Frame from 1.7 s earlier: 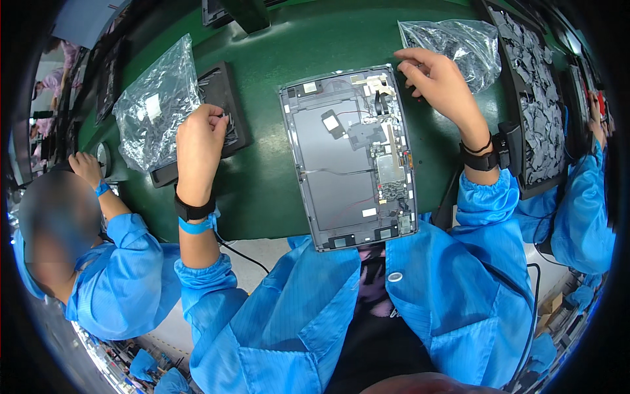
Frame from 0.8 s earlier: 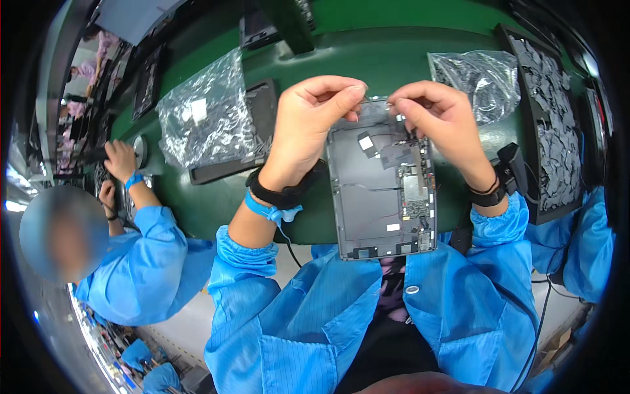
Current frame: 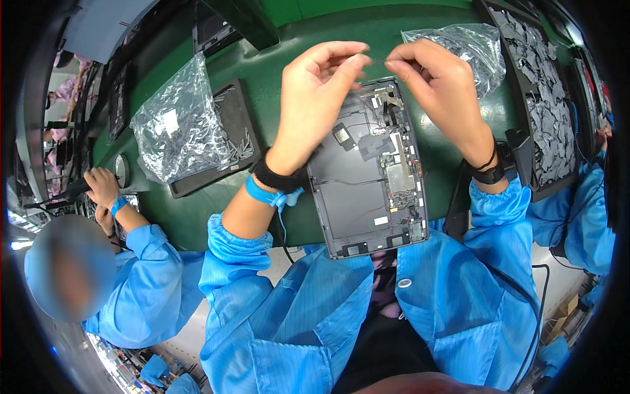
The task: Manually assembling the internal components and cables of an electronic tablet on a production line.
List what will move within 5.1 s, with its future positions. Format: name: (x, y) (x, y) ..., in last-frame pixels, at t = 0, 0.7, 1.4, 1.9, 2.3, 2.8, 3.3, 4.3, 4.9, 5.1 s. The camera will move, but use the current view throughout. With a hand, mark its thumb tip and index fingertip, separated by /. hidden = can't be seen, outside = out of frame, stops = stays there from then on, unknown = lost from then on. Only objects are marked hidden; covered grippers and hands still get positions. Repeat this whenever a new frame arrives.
open gray tablet chassis: (369, 171) (369, 171) (369, 171) (369, 171) (369, 171) (369, 171) (369, 171) (369, 171) (368, 164) (379, 137)
flat gray plastic cover: (375, 146) (375, 146) (375, 146) (375, 146) (375, 146) (385, 133) (384, 92) (388, 88) (394, 88) (394, 88)
small gray button strip: (368, 56) (378, 81) (374, 80) (376, 81) (378, 80) hidden hidden hidden hidden hidden
left hand: (359, 60)/(362, 52) (367, 87)/(365, 82) (367, 85)/(364, 81) (366, 87)/(360, 87) (371, 103)/(368, 93) (374, 128)/(367, 118) (364, 79)/(365, 71) (366, 86)/(370, 74) (329, 192)/(309, 144) (333, 144)/(310, 98)
right hand: (393, 69)/(395, 64) (395, 84)/(397, 81) (388, 78)/(390, 78) (391, 83)/(393, 83) (392, 82)/(394, 79) (417, 118)/(408, 107) (406, 119)/(398, 105) (407, 123)/(390, 99) (413, 166)/(420, 118) (433, 139)/(440, 96)

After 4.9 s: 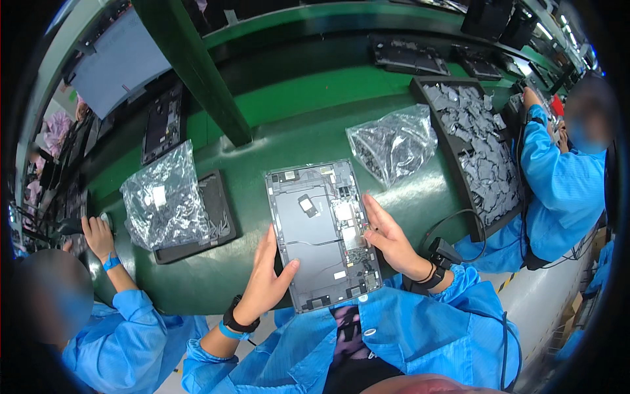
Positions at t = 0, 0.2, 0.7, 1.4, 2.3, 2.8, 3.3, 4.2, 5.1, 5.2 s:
open gray tablet chassis: (323, 236) (329, 214) (314, 79) (210, 131) stops
open gray tablet chassis: (408, 56) (408, 56) (408, 56) (405, 60) (355, 113) (319, 244) stops
flat gray plastic cover: hidden hidden hidden hidden hidden hidden (330, 193) (325, 215) stops
left hand: (294, 261)/(276, 224) (295, 222)/(277, 187) (338, 196)/(322, 167) (357, 230)/(343, 188) (311, 137)/(315, 128) (284, 218)/(292, 210) (282, 208)/(273, 198) (295, 220)/(294, 210) (219, 222)/(215, 221) (218, 222)/(214, 221)
right hand: (363, 234)/(366, 196) (376, 210)/(381, 175) (355, 87)/(345, 78) (433, 67)/(440, 70) (420, 147)/(408, 136) (382, 183)/(373, 161) (351, 207)/(343, 193) (361, 143)/(359, 138) (364, 136)/(359, 132) (363, 141)/(353, 137)

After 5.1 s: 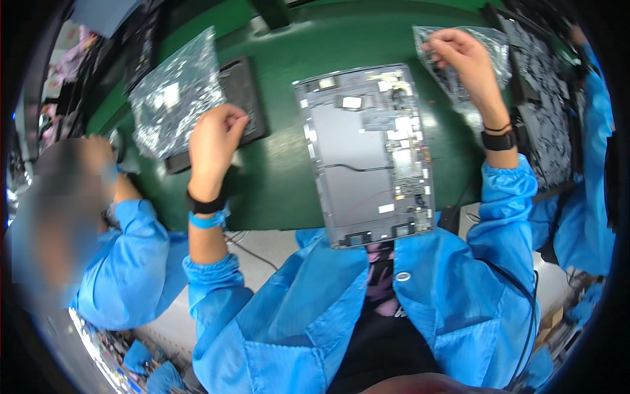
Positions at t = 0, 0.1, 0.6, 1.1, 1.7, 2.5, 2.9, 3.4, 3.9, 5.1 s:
small gray button strip: hidden (246, 117) (277, 92) (361, 83) (363, 81) (390, 78) (393, 70) (389, 70) (390, 71) hidden
left hand: (241, 120)/(238, 119) (240, 120)/(236, 120) (276, 95)/(271, 93) (360, 87)/(352, 87) (361, 89)/(354, 90) (383, 85)/(377, 79) (384, 75)/(379, 69) (378, 74)/(377, 67) (381, 74)/(378, 70) (364, 140)/(378, 112)
right hand: (434, 42)/(428, 37) (435, 46)/(422, 39) (420, 60)/(411, 55) (407, 75)/(402, 64) (409, 74)/(403, 65) (396, 78)/(391, 72) (403, 76)/(406, 69) (403, 75)/(410, 70) (403, 75)/(406, 70) (430, 80)/(430, 69)

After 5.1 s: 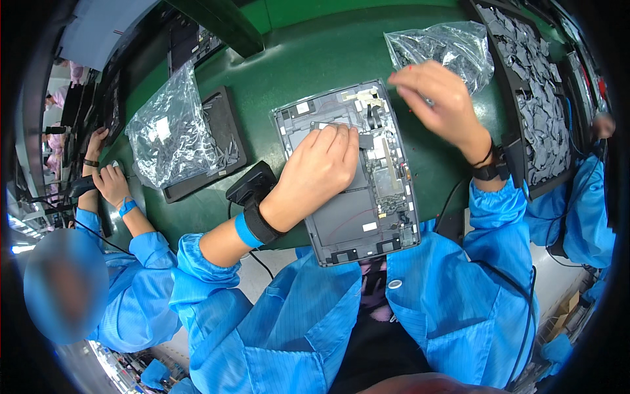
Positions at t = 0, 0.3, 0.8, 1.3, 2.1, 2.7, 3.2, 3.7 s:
open gray tablet chassis: (352, 175) (352, 175) (352, 175) (352, 175) (352, 175) (349, 174) (365, 178) (350, 96)
flat gray plastic cover: (362, 141) (378, 120) (368, 94) (368, 94) (365, 94) (369, 86) stops
left hand: (342, 158)/(352, 130) (348, 122)/(371, 100) (351, 91)/(352, 83) (353, 90)/(351, 84) (336, 102)/(340, 81) (304, 184)/(292, 161) (318, 178)/(301, 141) (272, 74)/(287, 65)
right hand: (401, 90)/(399, 78) (393, 132)/(388, 114) (388, 124)/(380, 108) (386, 124)/(379, 105) (386, 111)/(371, 103) (362, 106)/(369, 79) (383, 83)/(372, 73) (387, 94)/(375, 69)

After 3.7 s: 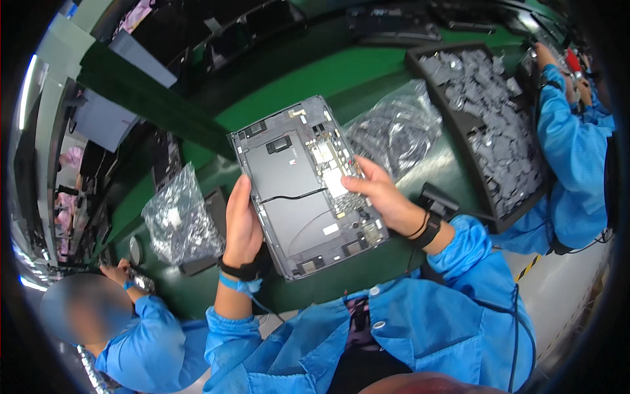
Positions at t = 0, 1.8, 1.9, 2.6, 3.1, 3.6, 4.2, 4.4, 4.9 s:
open gray tablet chassis: (308, 189) (243, 110) stops
open gray tablet chassis: (392, 25) (401, 26) (384, 32) (344, 61) (319, 217) (323, 236) (325, 237) (330, 235) (322, 233)
flat gray plastic cover: hidden hidden hidden hidden hidden (324, 168) (337, 211) (315, 212) (315, 212)
left hand: (251, 177)/(263, 166) (339, 230)/(333, 192) (338, 235)/(330, 198) (298, 152)/(308, 143) (278, 211)/(286, 203) (269, 214)/(258, 213) (315, 183)/(305, 170) (314, 184)/(299, 175) (231, 220)/(227, 214)
right hand: (340, 180)/(333, 157) (438, 33)/(452, 33) (419, 39)/(430, 40) (401, 85)/(398, 77) (366, 322)/(359, 319) (332, 174)/(315, 151) (340, 214)/(333, 201) (367, 152)/(365, 146) (360, 154)/(364, 149)

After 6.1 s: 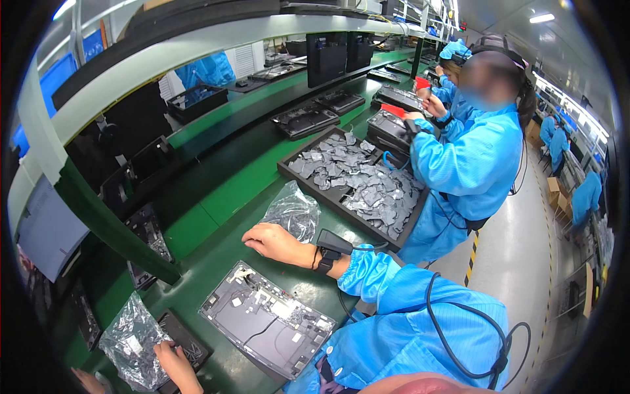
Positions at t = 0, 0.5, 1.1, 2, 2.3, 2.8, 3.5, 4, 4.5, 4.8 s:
small gray button strip: hidden hidden hidden (179, 344) (174, 339) (216, 296) (235, 281) (232, 275) (225, 271) (237, 268)
left hand: (177, 347)/(173, 347) (181, 352)/(180, 355) (197, 357)/(191, 350) (183, 349)/(183, 352) (173, 343)/(172, 342) (212, 303)/(217, 297) (230, 291)/(226, 281) (229, 283)/(220, 273) (224, 275)/(222, 271) (233, 277)/(231, 274)
right hand: (249, 246)/(248, 241) (257, 239)/(258, 238) (252, 260)/(251, 257) (254, 262)/(250, 256) (252, 257)/(247, 254) (253, 259)/(251, 253) (239, 279)/(234, 275) (238, 277)/(231, 271) (237, 244)/(231, 242) (242, 262)/(242, 257)

